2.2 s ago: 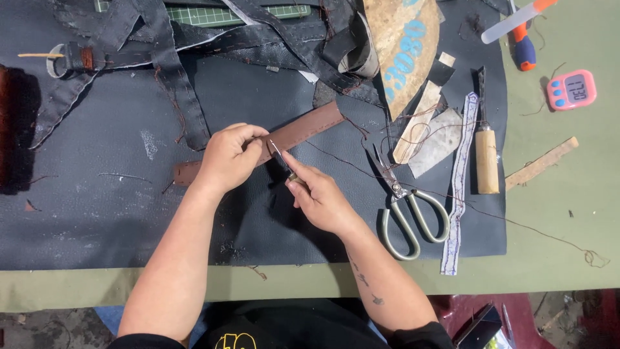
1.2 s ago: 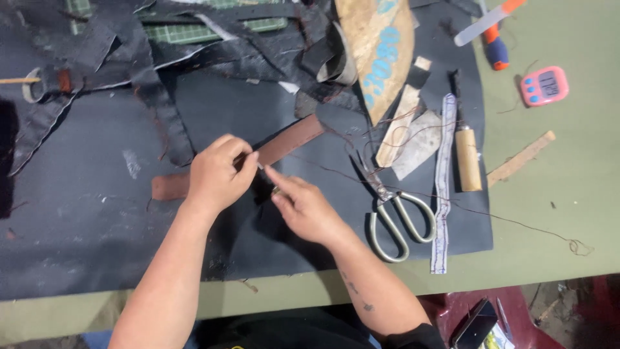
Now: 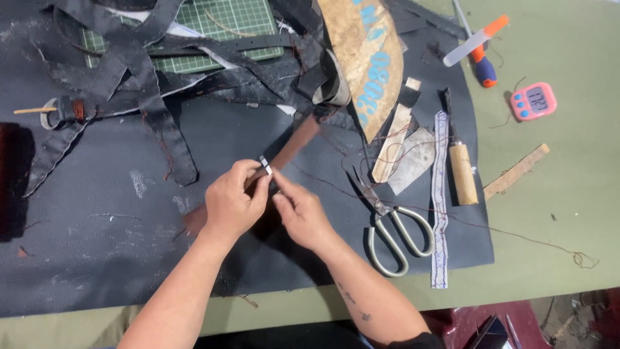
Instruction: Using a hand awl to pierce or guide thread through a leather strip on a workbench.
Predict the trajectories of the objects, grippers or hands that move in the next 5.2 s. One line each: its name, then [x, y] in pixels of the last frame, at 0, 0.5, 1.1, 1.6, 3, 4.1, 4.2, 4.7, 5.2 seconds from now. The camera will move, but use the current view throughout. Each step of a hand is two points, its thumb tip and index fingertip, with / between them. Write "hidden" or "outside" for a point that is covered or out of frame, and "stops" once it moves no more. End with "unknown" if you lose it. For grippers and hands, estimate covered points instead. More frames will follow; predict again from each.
brown leather strip: [263, 172] [264, 172] [267, 171] [274, 166] [265, 182] [276, 175] [275, 177] [272, 180] [272, 183]
wooden-handled stitching awl: [278, 189] [282, 188] [285, 189] [287, 193] [281, 197] [287, 200] [287, 201] [290, 207] [290, 215]
left hand: [265, 174]/[259, 170] [256, 170]/[262, 171] [271, 174]/[270, 166] [270, 172]/[272, 167] [265, 173]/[264, 174] [272, 185]/[251, 143] [271, 182]/[252, 144] [277, 187]/[271, 181] [265, 182]/[276, 174]
right hand: [277, 196]/[272, 168] [278, 194]/[274, 176] [284, 195]/[280, 170] [287, 198]/[281, 170] [280, 204]/[274, 186] [284, 203]/[279, 182] [283, 204]/[279, 182] [286, 206]/[281, 184] [283, 210]/[274, 189]

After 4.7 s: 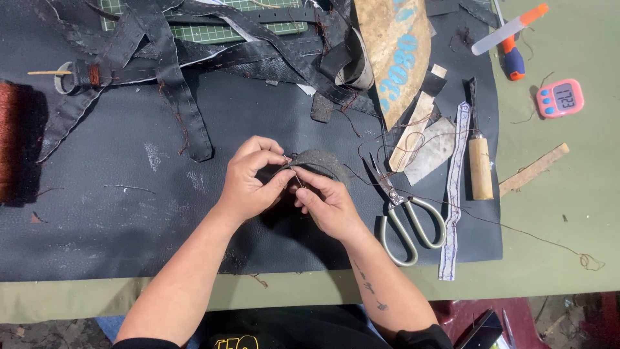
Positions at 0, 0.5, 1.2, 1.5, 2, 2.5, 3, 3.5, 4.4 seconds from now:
long brown thread: [451, 206] [451, 206] [420, 199] [426, 202] stops
left hand: [293, 171]/[287, 164] [281, 165]/[292, 157] [219, 138]/[219, 135] [269, 154]/[267, 135] [292, 162]/[281, 116] [289, 159]/[298, 155] [292, 162]/[295, 152] [292, 159]/[296, 164] [290, 151]/[292, 153]
right hand: [299, 191]/[295, 169] [297, 195]/[288, 173] [305, 180]/[303, 155] [300, 183]/[299, 157] [299, 184]/[298, 159] [299, 187]/[297, 162] [298, 189]/[298, 165] [298, 190]/[297, 166] [296, 188]/[296, 158]

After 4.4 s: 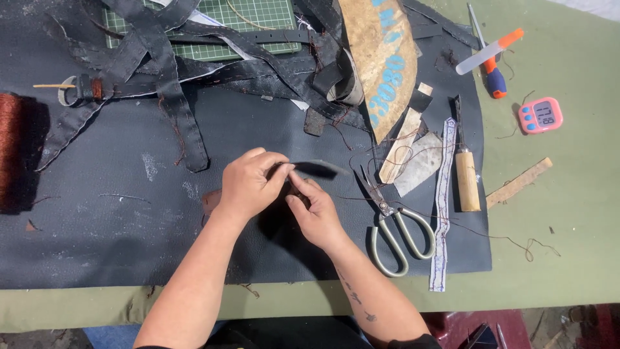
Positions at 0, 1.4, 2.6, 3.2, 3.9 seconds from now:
brown leather strip: [288, 165] [306, 171] [277, 166] [281, 165] [297, 165]
wooden-handled stitching awl: [300, 197] [323, 191] [317, 188] [297, 189] [300, 189]
left hand: [285, 162]/[286, 164] [296, 172]/[303, 175] [272, 148]/[277, 152] [274, 151]/[275, 153] [290, 165]/[289, 168]
right hand: [290, 198]/[291, 169] [300, 183]/[302, 181] [307, 183]/[301, 184] [297, 189]/[285, 184] [304, 184]/[306, 156]

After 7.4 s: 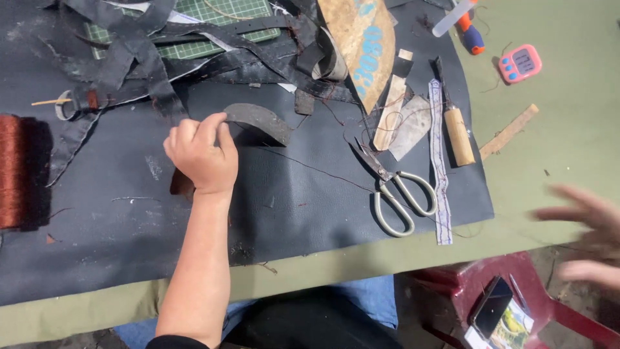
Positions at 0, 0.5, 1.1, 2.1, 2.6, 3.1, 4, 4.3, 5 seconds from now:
brown leather strip: [232, 113] [243, 115] [249, 114] [270, 112] [282, 124] [298, 114] [298, 114] [296, 123] [277, 141]
wooden-handled stitching awl: hidden [352, 184] [330, 155] [316, 160] [311, 162] [313, 155] [315, 155] [315, 161] [338, 148]
long brown thread: [329, 174] [307, 167] hidden hidden [290, 146] hidden hidden hidden [289, 144]
left hand: [217, 121]/[223, 115] [234, 125]/[240, 116] [262, 131]/[254, 125] [271, 137]/[265, 119] [272, 133]/[271, 123] [308, 205]/[308, 217] [271, 133]/[279, 146] [256, 129]/[255, 142] [270, 136]/[275, 134]
right hand: [525, 288]/[515, 190] [332, 211]/[324, 149] [303, 178]/[310, 127] [367, 131]/[384, 97] [298, 135]/[295, 120] [309, 123]/[301, 111] [310, 122]/[305, 109] [309, 128]/[300, 114] [357, 112]/[343, 110]

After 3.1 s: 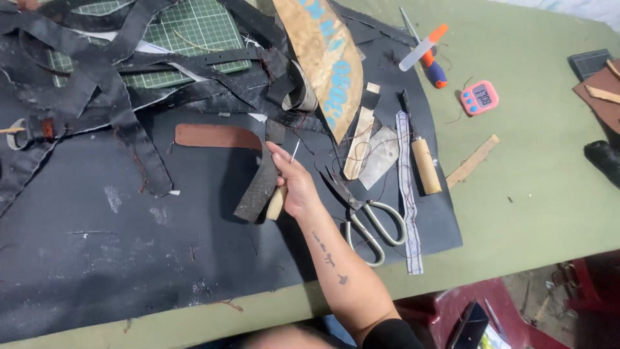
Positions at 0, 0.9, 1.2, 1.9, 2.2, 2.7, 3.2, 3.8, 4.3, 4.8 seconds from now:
brown leather strip: [265, 147] [265, 148] [264, 157] [243, 176] [240, 179] [247, 182] [254, 166] [228, 174] stops
wooden-handled stitching awl: [282, 188] [283, 188] [283, 194] [307, 180] [287, 194] [284, 182] [287, 180] [261, 177] [261, 183] [261, 184]
left hand: [279, 237]/[277, 250] [228, 172]/[238, 185] [220, 165]/[218, 178] [236, 170]/[242, 168] [233, 180]/[243, 170] [229, 165]/[230, 165] [250, 167]/[253, 163] [228, 165]/[227, 153] [229, 167]/[226, 153] [230, 169]/[221, 152]
right hand: [276, 156]/[270, 145] [277, 156]/[273, 143] [276, 162]/[268, 148] [324, 146]/[311, 143] [287, 164]/[281, 154] [266, 177]/[266, 172] [268, 169]/[268, 165] [259, 177]/[250, 168] [256, 182]/[247, 170] [256, 182]/[246, 171]

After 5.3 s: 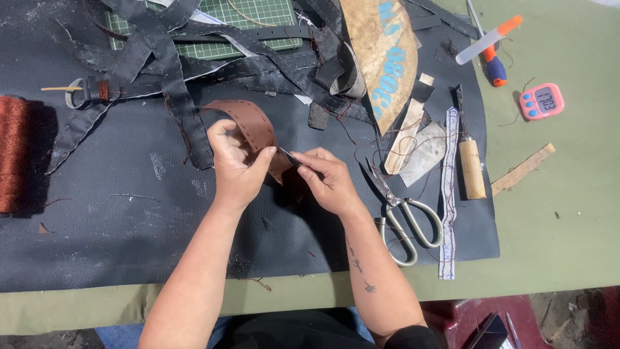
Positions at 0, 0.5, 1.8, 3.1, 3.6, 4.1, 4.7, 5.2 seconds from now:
brown leather strip: [265, 139] [265, 136] [265, 142] [277, 157] [278, 156] [284, 162] [282, 145] [284, 144]
wooden-handled stitching awl: [304, 168] [304, 167] [304, 174] [307, 179] [308, 178] [305, 179] [304, 164] [290, 168]
left hand: [272, 145]/[237, 124] [270, 143]/[247, 149] [279, 162]/[275, 140] [282, 159]/[285, 151] [285, 160]/[285, 156] [288, 163]/[288, 158] [300, 162]/[278, 131] [261, 142]/[268, 136]
right hand: [300, 165]/[292, 153] [299, 164]/[292, 151] [298, 172]/[289, 161] [296, 172]/[283, 166] [294, 172]/[285, 169] [295, 175]/[288, 177] [296, 161]/[299, 152] [285, 173]/[281, 153]

